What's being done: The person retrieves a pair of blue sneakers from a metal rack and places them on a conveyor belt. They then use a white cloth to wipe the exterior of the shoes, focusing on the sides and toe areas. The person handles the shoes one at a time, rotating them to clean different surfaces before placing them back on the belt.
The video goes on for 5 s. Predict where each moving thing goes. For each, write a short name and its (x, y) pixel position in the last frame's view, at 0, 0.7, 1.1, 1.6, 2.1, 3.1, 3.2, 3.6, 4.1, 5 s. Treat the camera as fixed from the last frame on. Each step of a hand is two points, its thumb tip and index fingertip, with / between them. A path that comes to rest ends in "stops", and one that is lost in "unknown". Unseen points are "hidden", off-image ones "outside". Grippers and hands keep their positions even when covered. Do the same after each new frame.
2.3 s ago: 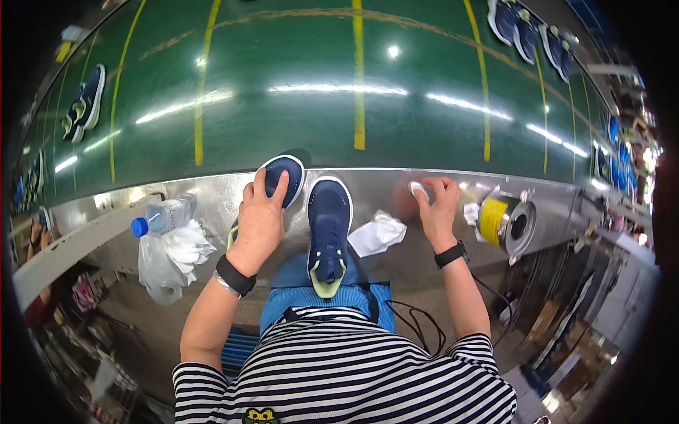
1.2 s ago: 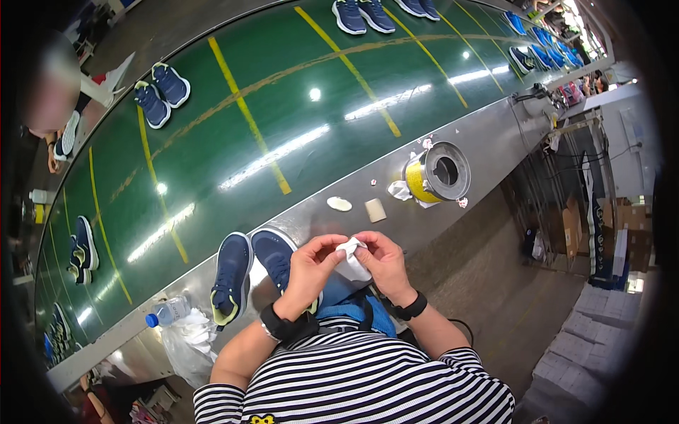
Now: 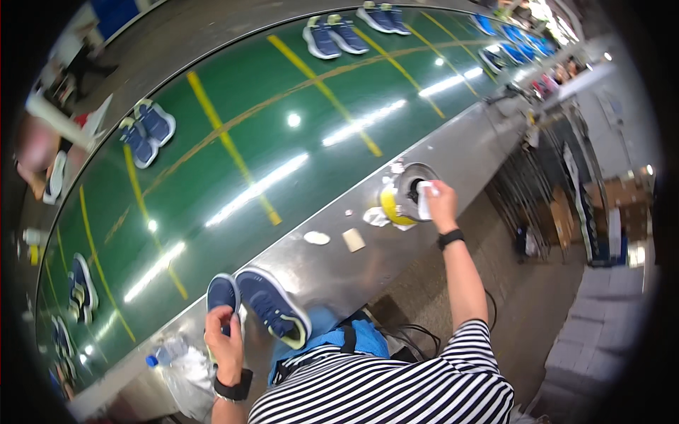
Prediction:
white cloth: (425, 198) (241, 271) (243, 271) (250, 268) (260, 258) (257, 274) (249, 273) (265, 256) (297, 234) (269, 274)
left hand: (235, 319)/(229, 312) (252, 321)/(228, 299) (253, 323)/(231, 301) (253, 323)/(232, 301) (251, 324)/(230, 302) (251, 325)/(230, 303) (252, 325)/(230, 302) (250, 325)/(229, 303) (247, 325)/(225, 303) (292, 325)/(296, 307)
right hand: (427, 188)/(431, 182) (232, 277)/(231, 271) (234, 277)/(232, 273) (234, 277)/(232, 273) (242, 268)/(238, 265) (244, 274)/(235, 279) (240, 274)/(231, 279) (251, 267)/(242, 268) (274, 243)/(275, 240) (270, 277)/(259, 276)

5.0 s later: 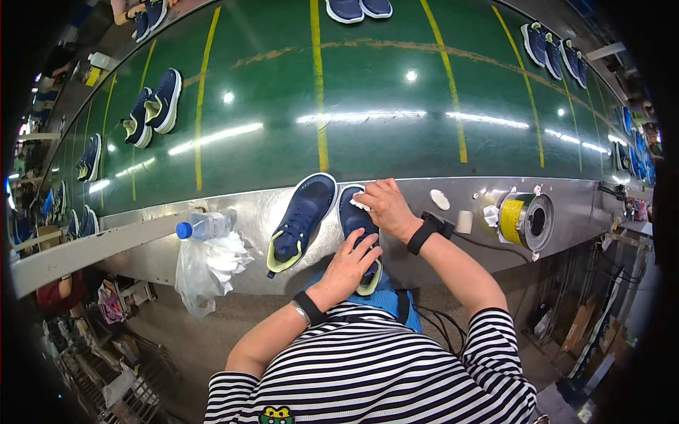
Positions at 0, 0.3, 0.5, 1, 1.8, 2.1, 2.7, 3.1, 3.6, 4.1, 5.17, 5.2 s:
navy blue sneaker: (301, 223) (301, 223) (301, 223) (301, 223) (309, 226) (314, 226) (315, 226) stops
navy blue sneaker: (360, 233) (359, 228) (361, 229) (361, 228) (357, 247) stops
white cloth: (361, 201) (369, 207) (363, 201) (368, 205) (347, 200) (318, 192) (310, 199) (321, 185) (307, 213) (306, 197) (313, 178) (312, 181)
left hand: (362, 266)/(379, 251) (361, 266)/(378, 251) (363, 267)/(380, 252) (364, 268)/(381, 252) (326, 265)/(312, 227) (331, 263)/(321, 228) (333, 260)/(326, 227) (332, 258)/(326, 227) stops
right hand: (367, 206)/(358, 199) (372, 209)/(363, 202) (370, 205)/(360, 201) (376, 209)/(371, 200) (345, 198)/(346, 190) (317, 192)/(316, 185) (313, 203)/(310, 197) (318, 189)/(317, 181) (308, 211)/(305, 207) (308, 200)/(307, 190) (310, 190)/(313, 180) (310, 192)/(313, 183)

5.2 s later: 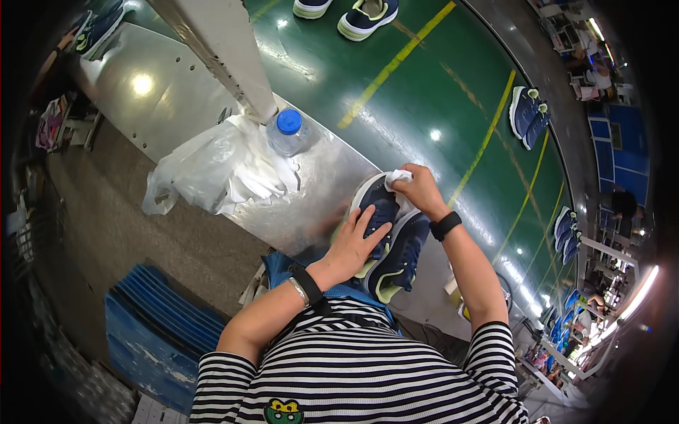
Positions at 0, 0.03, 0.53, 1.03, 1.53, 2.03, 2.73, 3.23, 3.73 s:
navy blue sneaker: (373, 217) (373, 218) (364, 217) (355, 220) (353, 220) (347, 221) (351, 218) (358, 216) (354, 221)
white cloth: (398, 179) (397, 181) (428, 193) (393, 207) (394, 209) (372, 207) (387, 187) (402, 210) (430, 269)
left hand: (365, 251)/(389, 225) (365, 251)/(389, 225) (343, 249)/(374, 230) (358, 251)/(373, 218) (358, 251)/(375, 221) (357, 252)/(368, 221) (356, 250)/(366, 219) (353, 246)/(365, 215) (318, 250)/(336, 204)
right hand: (390, 186)/(394, 180) (389, 188)/(392, 181) (422, 189)/(420, 184) (398, 207)/(391, 198) (399, 205)/(389, 203) (379, 206)/(365, 203) (392, 206)/(382, 202) (404, 226)/(397, 226) (424, 275)/(440, 259)

